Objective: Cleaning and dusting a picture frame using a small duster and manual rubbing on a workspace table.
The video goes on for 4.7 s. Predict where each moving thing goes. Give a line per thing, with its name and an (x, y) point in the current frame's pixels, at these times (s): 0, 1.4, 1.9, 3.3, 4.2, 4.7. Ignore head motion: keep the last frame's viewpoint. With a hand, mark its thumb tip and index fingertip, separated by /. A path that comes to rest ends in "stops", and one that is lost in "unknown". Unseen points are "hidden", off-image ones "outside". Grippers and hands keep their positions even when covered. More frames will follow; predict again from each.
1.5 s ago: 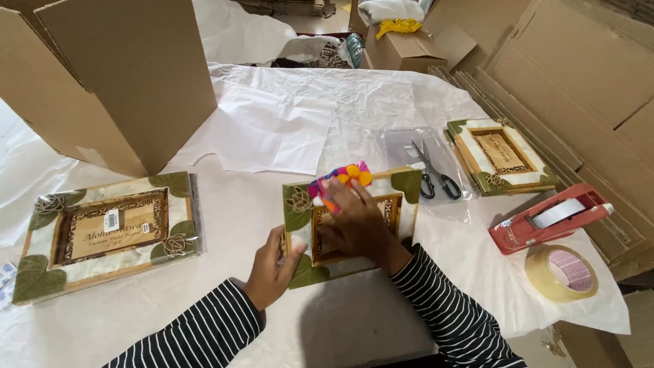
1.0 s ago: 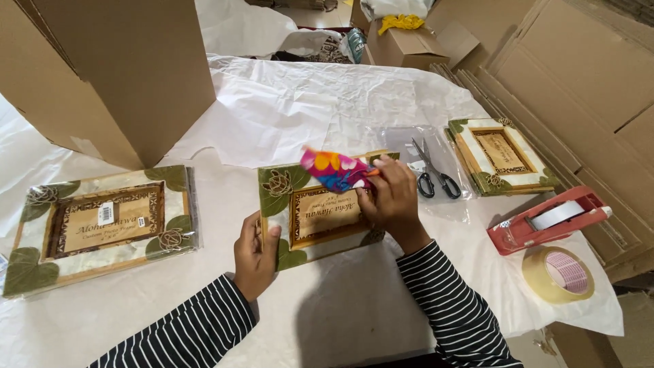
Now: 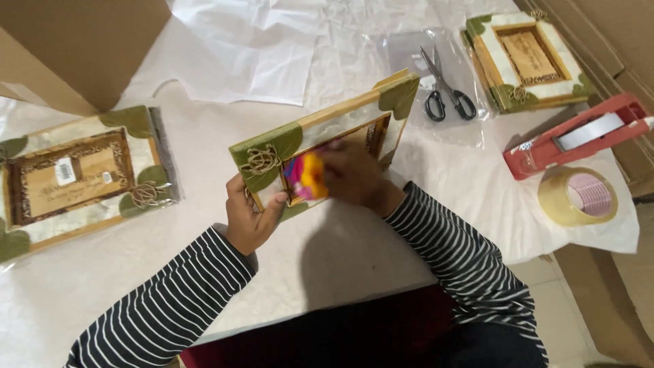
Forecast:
wooden picture frame with green leaf corners: (327, 148) (322, 140) (307, 144) (292, 147) (326, 143) (338, 170)
small colorful floral dusting cloth: (309, 174) (282, 209) (324, 122) (317, 158) (383, 112) (395, 101)
left hand: (285, 191)/(256, 167) (280, 179)/(252, 153) (260, 161)/(241, 138) (228, 154)/(220, 137) (213, 165)/(256, 147) (300, 193)/(299, 154)
right hand: (313, 173)/(318, 169) (292, 199)/(295, 197) (335, 133)/(342, 114) (326, 157)/(338, 164) (397, 82)/(397, 83) (420, 77)/(411, 82)

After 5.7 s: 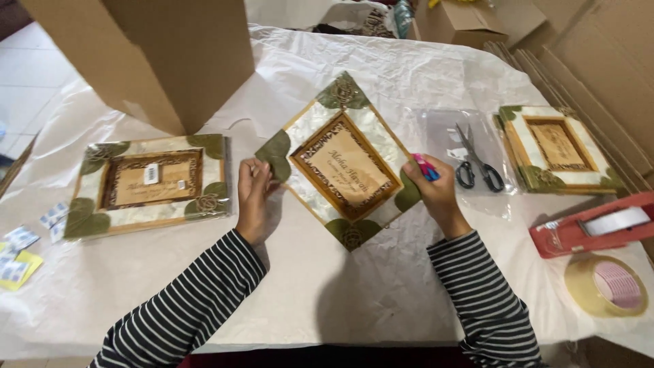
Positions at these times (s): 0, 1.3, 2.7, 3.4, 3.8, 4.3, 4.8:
wooden picture frame with green leaf corners: (344, 166) (346, 196) (329, 256) (330, 262) (336, 260) stops
small colorful floral dusting cloth: (426, 169) (450, 166) (343, 219) (323, 218) (330, 213) (326, 224) (328, 229)
left hand: (265, 164)/(266, 161) (280, 185)/(274, 176) (288, 212)/(285, 216) (292, 214)/(297, 213) (290, 214)/(301, 211) (291, 209)/(302, 210) (294, 210)/(304, 209)
right hand: (399, 164)/(406, 174) (445, 165)/(419, 150) (348, 228)/(342, 223) (334, 228)/(323, 220) (344, 222)/(334, 217) (342, 229)/(331, 225) (342, 233)/(332, 230)

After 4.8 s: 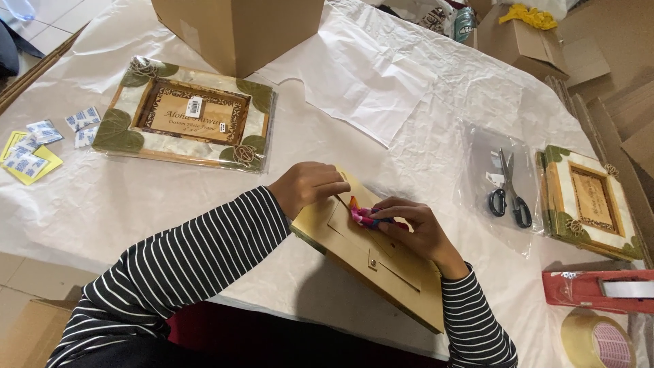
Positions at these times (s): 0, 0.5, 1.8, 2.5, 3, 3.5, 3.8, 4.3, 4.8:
wooden picture frame with green leaf corners: (374, 249) (374, 252) (376, 249) (378, 243) (381, 243) (381, 240) (379, 242) (380, 237) (375, 238)
small colorful floral dusting cloth: (368, 216) (369, 224) (376, 196) (394, 217) (406, 245) (407, 212) (399, 226) (421, 233) (408, 281)
left hand: (342, 187)/(350, 189) (341, 189)/(353, 188) (346, 191)/(350, 186) (343, 185)/(351, 184) (344, 182)/(347, 184) (346, 184)/(345, 185) (346, 185)/(345, 185) (349, 186)/(348, 183) (351, 197)/(344, 190)
right hand: (381, 224)/(371, 218) (381, 235)/(372, 229) (384, 207)/(377, 200) (402, 225)/(394, 223) (416, 254)/(411, 251) (411, 222)/(409, 216) (403, 234)/(398, 232) (425, 240)/(420, 235) (417, 282)/(415, 281)

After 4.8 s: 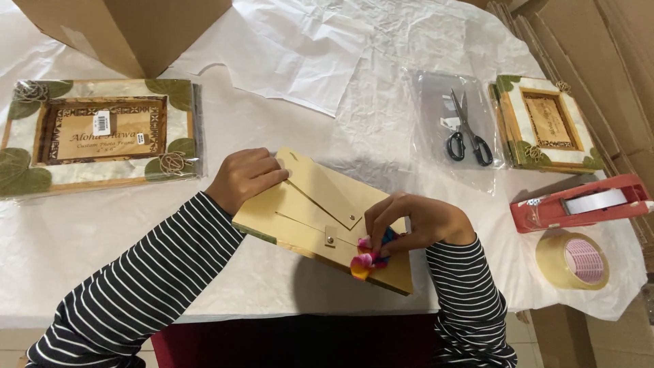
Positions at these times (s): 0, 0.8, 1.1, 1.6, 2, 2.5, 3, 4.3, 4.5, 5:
small colorful floral dusting cloth: (370, 256) (384, 206) (383, 200) (378, 245) (381, 224) (377, 186) (395, 232) (341, 183) (338, 181) (310, 171)
left hand: (292, 184)/(286, 178) (292, 187)/(288, 178) (289, 185)/(289, 175) (292, 185)/(286, 177) (293, 185)/(286, 178) (294, 180)/(286, 176) (296, 177)/(286, 176) (288, 174)/(291, 164) stops
right hand: (379, 254)/(376, 254) (388, 209)/(383, 207) (382, 204)/(381, 200) (383, 247)/(379, 246) (382, 228)/(380, 227) (374, 191)/(376, 186) (396, 240)/(395, 236) (347, 187)/(334, 177) (342, 176)/(329, 170) (311, 176)/(308, 169)

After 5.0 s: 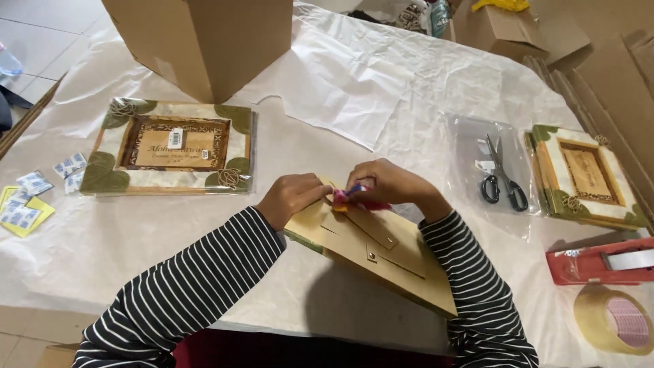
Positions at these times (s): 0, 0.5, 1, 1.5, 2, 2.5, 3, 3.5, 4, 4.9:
small colorful floral dusting cloth: (349, 196) (345, 192) (371, 203) (329, 204) (334, 211) (367, 185) (367, 190) (345, 201) (346, 203) (391, 164)
left hand: (332, 203)/(333, 189) (334, 203)/(330, 194) (336, 203)/(331, 189) (331, 206)/(329, 186) (336, 208)/(334, 193) (332, 203)/(338, 188) (334, 211)/(340, 191) (342, 232)/(353, 192) (341, 224)/(350, 187) (337, 205)/(341, 184)
right hand: (350, 202)/(348, 195) (344, 196)/(341, 188) (375, 202)/(372, 196) (351, 224)/(341, 217) (352, 225)/(360, 222) (372, 189)/(367, 193) (358, 172)/(358, 192) (354, 191)/(349, 186) (359, 194)/(352, 186) (392, 148)/(387, 141)

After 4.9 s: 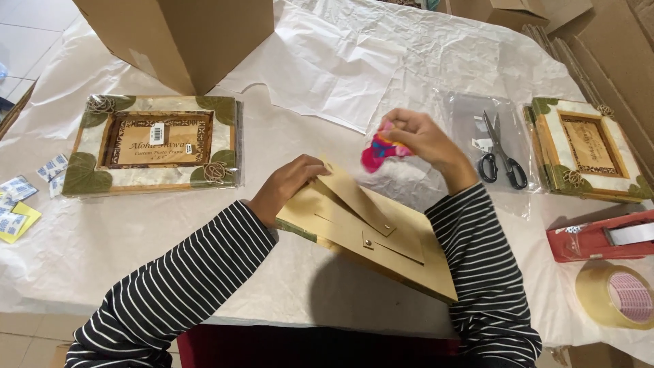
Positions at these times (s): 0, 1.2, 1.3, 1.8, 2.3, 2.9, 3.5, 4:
wooden picture frame with green leaf corners: (370, 233) (368, 240) (369, 241) (372, 242) (378, 236) (374, 233) (363, 193) (368, 171)
small colorful floral dusting cloth: (382, 149) (309, 210) (307, 216) (314, 212) (365, 224) (389, 236) (434, 191) (445, 135)
left hand: (326, 195)/(329, 173) (326, 191)/(329, 175) (328, 193)/(332, 176) (334, 205)/(328, 190) (340, 211)/(341, 191) (335, 215)/(323, 200) (327, 185)/(314, 168) (318, 160)/(319, 152)
right hand: (383, 133)/(377, 125) (320, 214)/(320, 210) (319, 221)/(320, 219) (319, 213)/(320, 212) (370, 225)/(366, 222) (402, 232)/(396, 235) (449, 214)/(442, 205) (438, 152)/(439, 146)

